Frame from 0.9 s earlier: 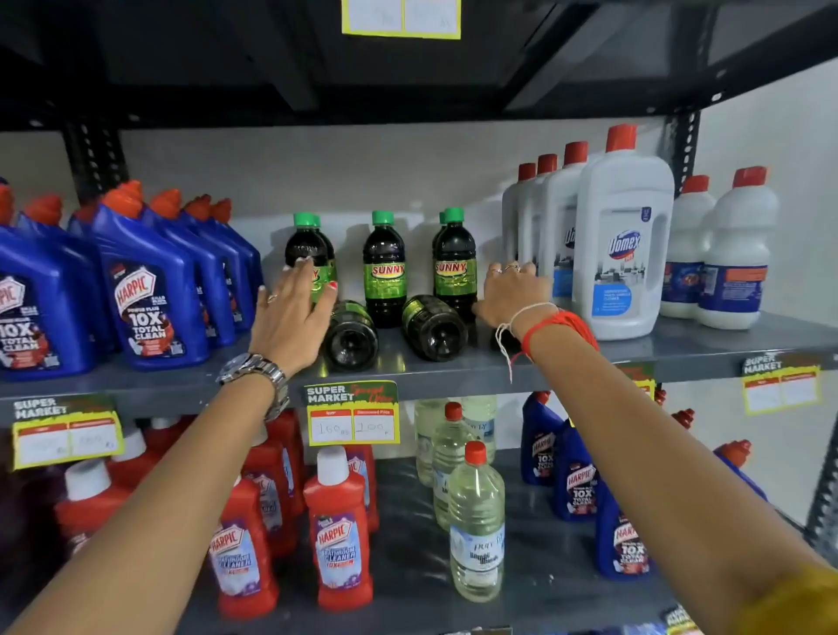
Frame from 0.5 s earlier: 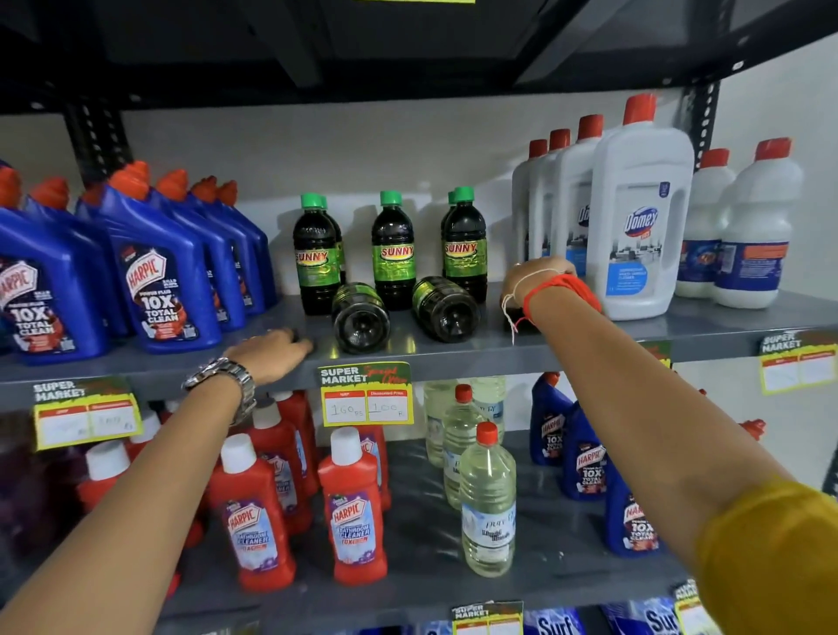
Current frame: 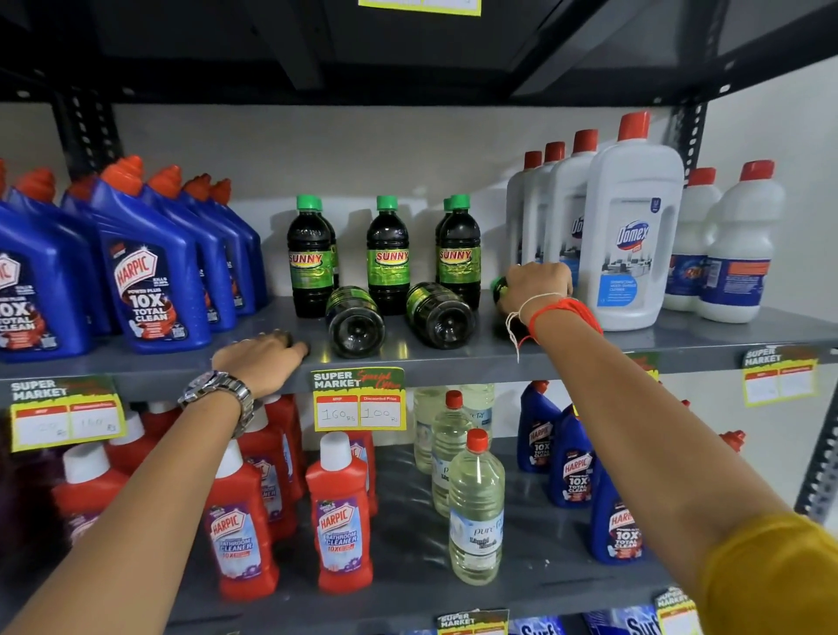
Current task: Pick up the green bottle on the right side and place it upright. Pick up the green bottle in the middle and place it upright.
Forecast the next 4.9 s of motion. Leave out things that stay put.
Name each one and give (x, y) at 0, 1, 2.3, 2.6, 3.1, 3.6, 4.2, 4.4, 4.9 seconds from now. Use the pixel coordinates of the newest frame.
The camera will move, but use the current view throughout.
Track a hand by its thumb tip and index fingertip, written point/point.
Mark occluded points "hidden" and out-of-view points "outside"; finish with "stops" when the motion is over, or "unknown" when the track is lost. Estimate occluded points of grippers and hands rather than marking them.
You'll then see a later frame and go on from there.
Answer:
dark Sunny bottle with green cap: (512, 312) (511, 262) (504, 264) stops
dark Sunny bottle with green cap: (439, 316) (439, 316) (439, 316) (439, 316) (439, 316) (435, 321) (410, 251) (412, 269) (413, 269)
left hand: (290, 352)/(297, 347) (278, 362)/(305, 341) (279, 366)/(307, 338) (282, 361)/(307, 336) (290, 351)/(301, 343) (292, 348)/(298, 347) (291, 350)/(297, 344) (288, 353)/(303, 340) (286, 359)/(302, 341)
right hand: (513, 293)/(524, 282) (466, 278)/(543, 239) (473, 292)/(527, 259) (479, 291)/(518, 264) (408, 286)/(424, 254) (407, 293)/(421, 278) (381, 246)/(430, 202) (386, 266)/(436, 215) (388, 281)/(448, 240)

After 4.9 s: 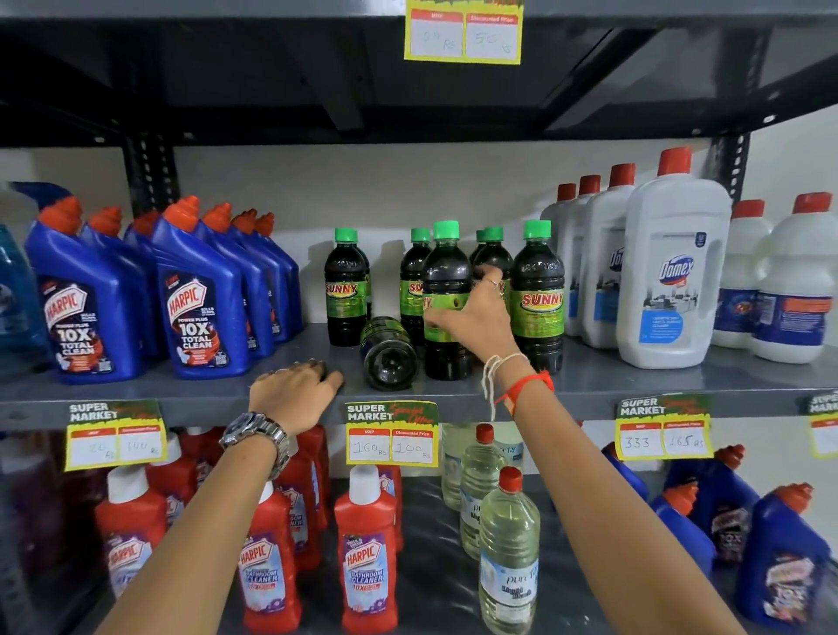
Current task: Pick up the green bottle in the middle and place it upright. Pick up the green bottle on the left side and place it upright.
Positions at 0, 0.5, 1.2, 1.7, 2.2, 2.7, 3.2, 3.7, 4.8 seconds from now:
dark Sunny bottle with green cap: (388, 352) (388, 352) (388, 352) (391, 353) (394, 354) (345, 289) (349, 302) (349, 302) (339, 301)
left hand: (319, 388)/(335, 370) (319, 382)/(336, 368) (324, 387)/(340, 369) (330, 378)/(310, 379) (327, 378)/(302, 392) stops
right hand: (421, 313)/(482, 273) (419, 327)/(475, 283) (410, 274)/(433, 225) unknown

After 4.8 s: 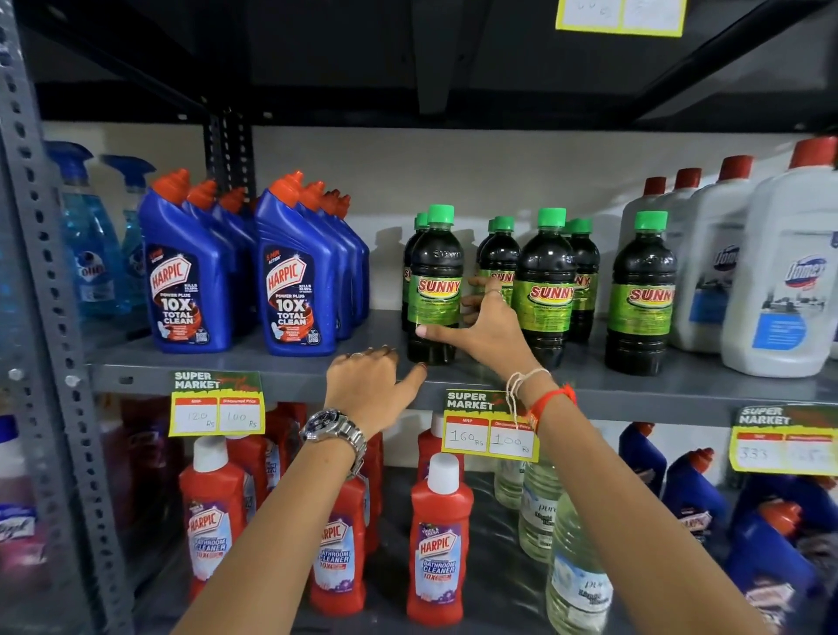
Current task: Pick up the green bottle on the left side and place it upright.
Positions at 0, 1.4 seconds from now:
dark Sunny bottle with green cap: (545, 289) (521, 289)
left hand: (423, 362)/(393, 372) (446, 358)/(423, 328)
right hand: (417, 327)/(467, 282) (507, 347)/(542, 316)

